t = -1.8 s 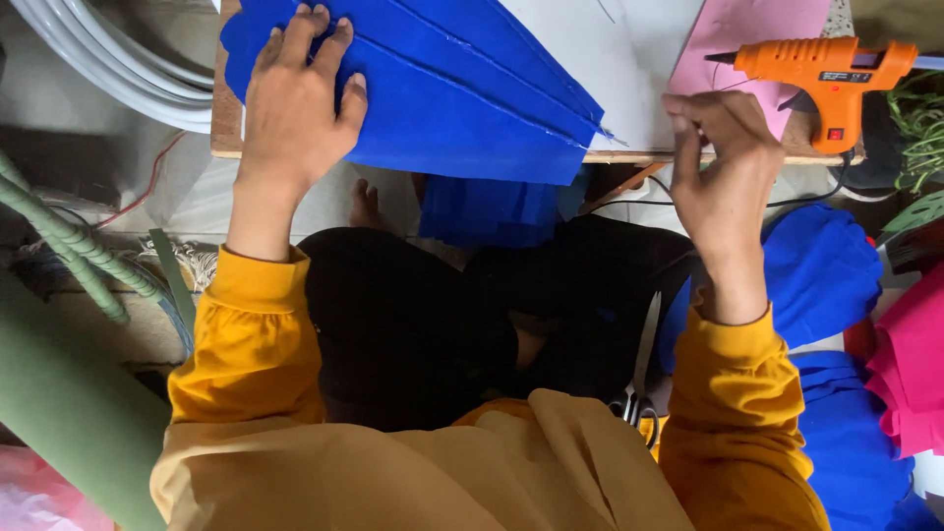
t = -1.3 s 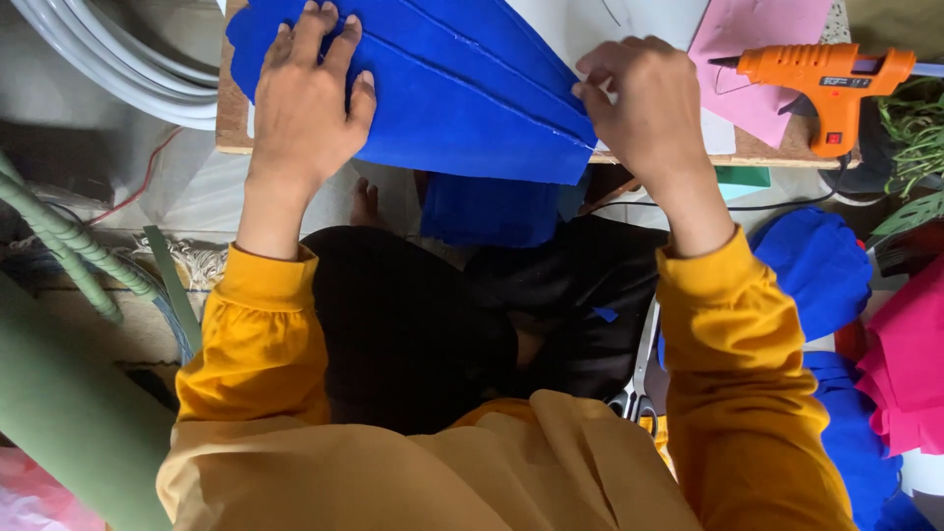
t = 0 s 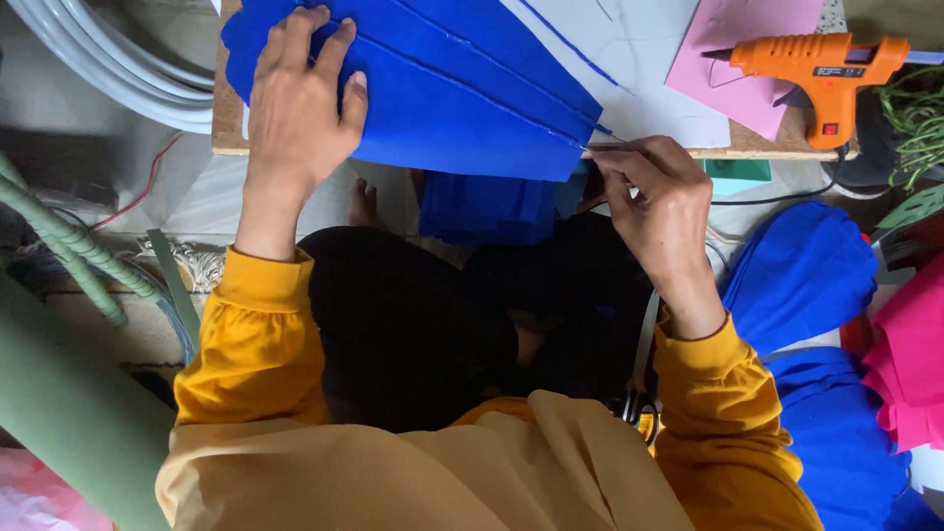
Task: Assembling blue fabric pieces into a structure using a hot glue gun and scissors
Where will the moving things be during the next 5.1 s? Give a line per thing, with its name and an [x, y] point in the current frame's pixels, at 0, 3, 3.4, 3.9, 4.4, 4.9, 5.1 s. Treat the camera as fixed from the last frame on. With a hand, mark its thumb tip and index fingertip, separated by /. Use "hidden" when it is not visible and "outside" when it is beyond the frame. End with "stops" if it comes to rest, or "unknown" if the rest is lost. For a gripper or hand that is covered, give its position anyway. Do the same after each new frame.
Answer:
orange hot glue gun: [819, 66] hidden outside outside outside outside outside
thin blue-wrapped wire: [457, 83] [399, 100] stops
left hand: [354, 76]/[345, 24] [339, 100]/[308, 39] [327, 105]/[296, 49] stops
right hand: [610, 172]/[599, 152] outside outside outside/[321, 14] outside/[341, 15] outside/[348, 0] outside

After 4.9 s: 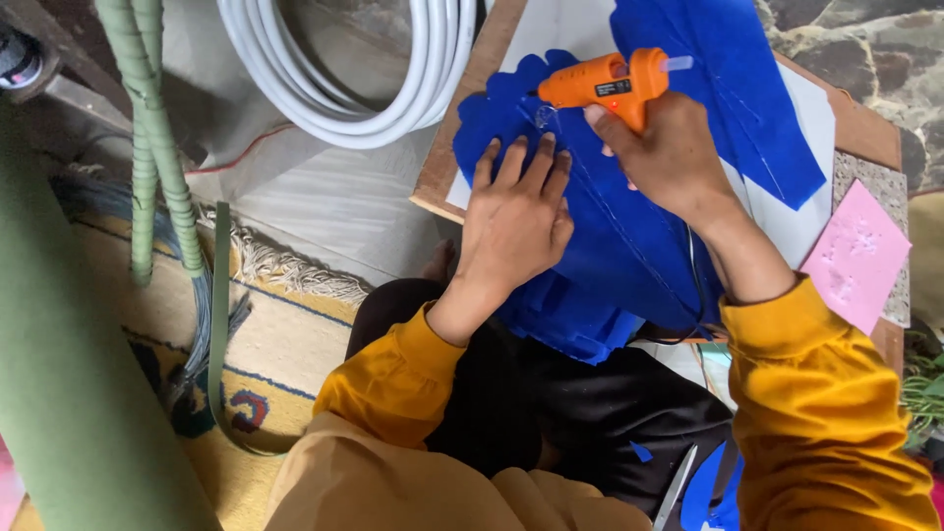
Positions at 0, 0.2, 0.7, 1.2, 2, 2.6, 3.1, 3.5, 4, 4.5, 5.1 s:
orange hot glue gun: [609, 86] [607, 84] [608, 81] [634, 80] outside [898, 316] [884, 319] stops
thin blue-wrapped wire: [609, 218] [609, 218] [609, 218] [609, 218] [609, 218] [609, 218] [609, 218] [595, 202] [597, 194] [594, 190] [600, 198]
left hand: [564, 206]/[562, 154] [562, 206]/[561, 153] [562, 205]/[561, 153] [561, 205]/[560, 153] [565, 197]/[575, 155] [573, 191]/[577, 154] [567, 191]/[574, 149] [558, 192]/[560, 148] [556, 195]/[552, 140] [554, 194]/[555, 134] [552, 197]/[562, 142]
right hand: [598, 119]/[613, 135] [594, 114]/[617, 131] [593, 117]/[611, 124] [615, 102]/[607, 123] outside [861, 338]/[869, 325] [832, 355]/[841, 345] [661, 301]/[653, 273] [672, 294]/[660, 263] [667, 298]/[652, 264] [663, 294]/[652, 264]

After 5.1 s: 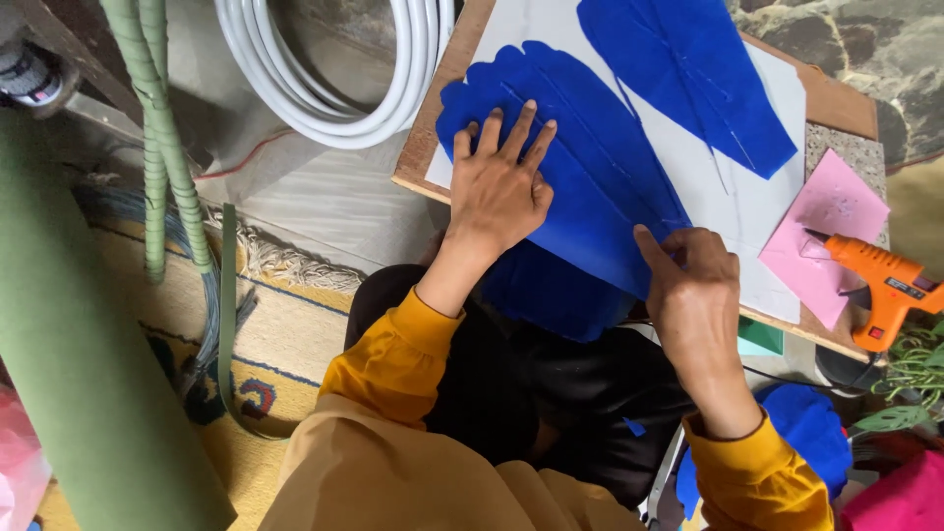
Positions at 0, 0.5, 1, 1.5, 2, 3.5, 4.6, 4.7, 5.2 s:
orange hot glue gun: [889, 276] [889, 276] [889, 276] [889, 276] [889, 276] [889, 276] [889, 276] [889, 276] outside
blue scalloped fabric petal: [568, 162] [568, 162] [568, 162] [568, 162] [568, 162] [587, 143] [589, 179] [593, 181] [580, 183]
thin blue-wrapped wire: [584, 170] [584, 172] [589, 170] [593, 161] [615, 173] [557, 238] stops
left hand: [540, 174]/[545, 120] [541, 173]/[547, 123] [545, 170]/[535, 115] [547, 169]/[538, 112] [540, 150]/[539, 97] [545, 138]/[538, 86] [543, 165]/[542, 109] stops
right hand: [655, 257]/[640, 228] [662, 248]/[638, 226] [664, 260]/[650, 223] [668, 247]/[655, 219] [701, 268]/[703, 236] [691, 204]/[680, 199] outside [927, 318]/outside [940, 281]/[926, 262]

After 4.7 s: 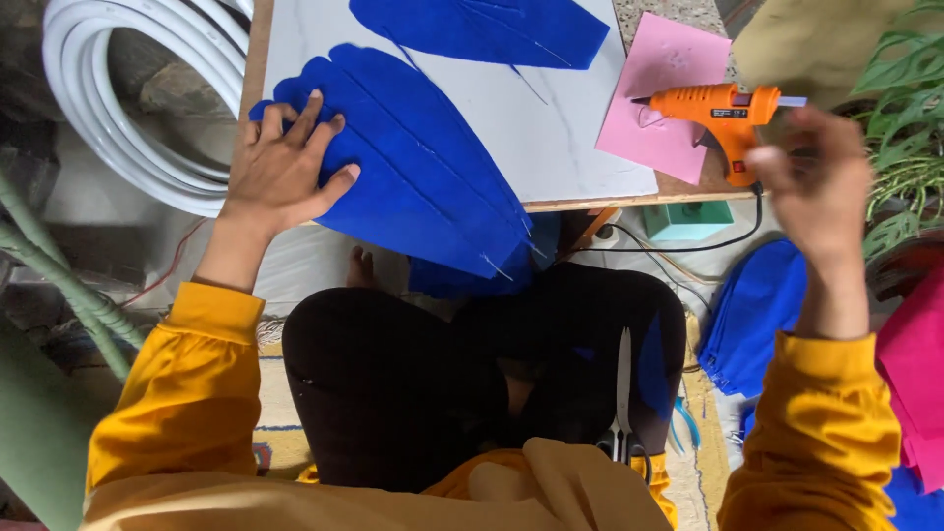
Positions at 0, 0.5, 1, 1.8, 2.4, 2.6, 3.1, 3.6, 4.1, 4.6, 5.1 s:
orange hot glue gun: [723, 109] [781, 51] [415, 26] [254, 56] [250, 60] [253, 60] [259, 63] [276, 70] [298, 91] [330, 108] [365, 124]
blue scalloped fabric petal: [406, 159] [395, 167] [356, 168] [312, 160] stops
left hand: [350, 169]/[333, 116] [348, 168]/[333, 119] [350, 179]/[336, 132] [332, 190]/[313, 157] [335, 190]/[302, 157] [335, 191]/[303, 161] [333, 192]/[301, 160] [333, 193]/[300, 162] [338, 188]/[314, 169] [346, 197]/[316, 164] [349, 185]/[317, 151]
right hand: [784, 146]/[796, 126] [783, 103]/[767, 89] [458, 72]/outside [292, 89]/[308, 91] [286, 87]/[310, 96] [287, 87]/[310, 87] [295, 89]/[314, 78] [317, 96]/[335, 91] [332, 102]/[363, 107] [363, 124]/[389, 117] [392, 144]/[425, 133]

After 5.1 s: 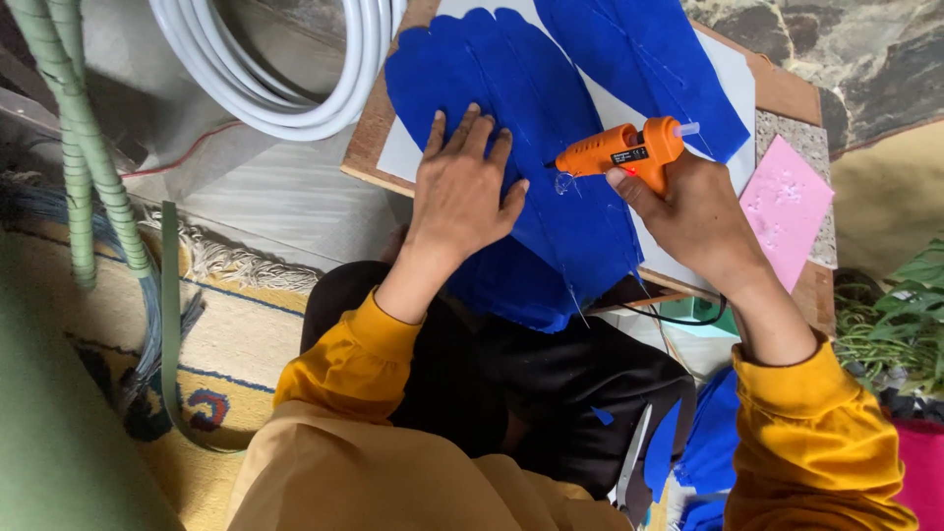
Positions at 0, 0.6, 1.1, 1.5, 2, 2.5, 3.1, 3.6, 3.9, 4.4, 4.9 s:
orange hot glue gun: [627, 150] [662, 188] [666, 196] [682, 216] [707, 249] [716, 272] [863, 300] [834, 248] [810, 250] stops
thin blue-wrapped wire: [531, 209] [531, 209] [531, 209] [531, 209] [531, 209] [531, 209] [531, 209] [531, 209] [531, 209] [561, 190] [561, 148]
left hand: [521, 180]/[505, 135] [519, 174]/[502, 126] [522, 172]/[505, 124] [524, 170]/[507, 122] [525, 168]/[510, 121] [525, 165]/[510, 119] [523, 165]/[510, 119] [527, 162]/[513, 117] [524, 159]/[509, 114] [514, 156]/[494, 102] [468, 94]/[469, 56]
right hand: [622, 174]/[642, 175] [653, 216]/[676, 231] [658, 223]/[679, 234] [672, 238]/[699, 251] [698, 274]/[719, 271] [706, 295]/[734, 303] [827, 315]/[818, 308] [812, 269]/[812, 252] [815, 296]/[847, 267] [573, 296]/[590, 276] [627, 261]/[631, 248]

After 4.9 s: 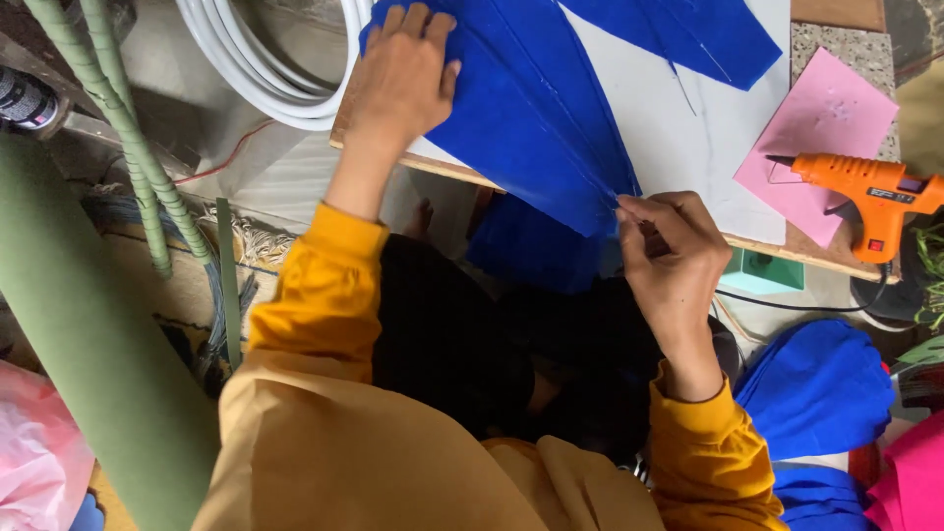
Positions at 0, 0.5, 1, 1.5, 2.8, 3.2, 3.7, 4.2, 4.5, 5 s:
thin blue-wrapped wire: [524, 100] [534, 109] [531, 110] [519, 90] [506, 80] stops
left hand: [448, 64]/[443, 24] [451, 63]/[474, 27] [452, 61]/[475, 32] [546, 182]/[580, 166] [581, 191]/[597, 162] [446, 72]/[457, 44] [440, 72]/[429, 22] [455, 67]/outside [453, 71]/outside [480, 105]/[462, 60]
right hand: [623, 216]/[625, 200] [624, 220]/[616, 201] [625, 218]/[617, 203] [633, 213]/[627, 197] [665, 212]/[635, 173] [666, 175]/[639, 138] [537, 95]/[501, 40] [569, 73]/[526, 14] [686, 39]/[689, 21] [675, 113]/[659, 96]

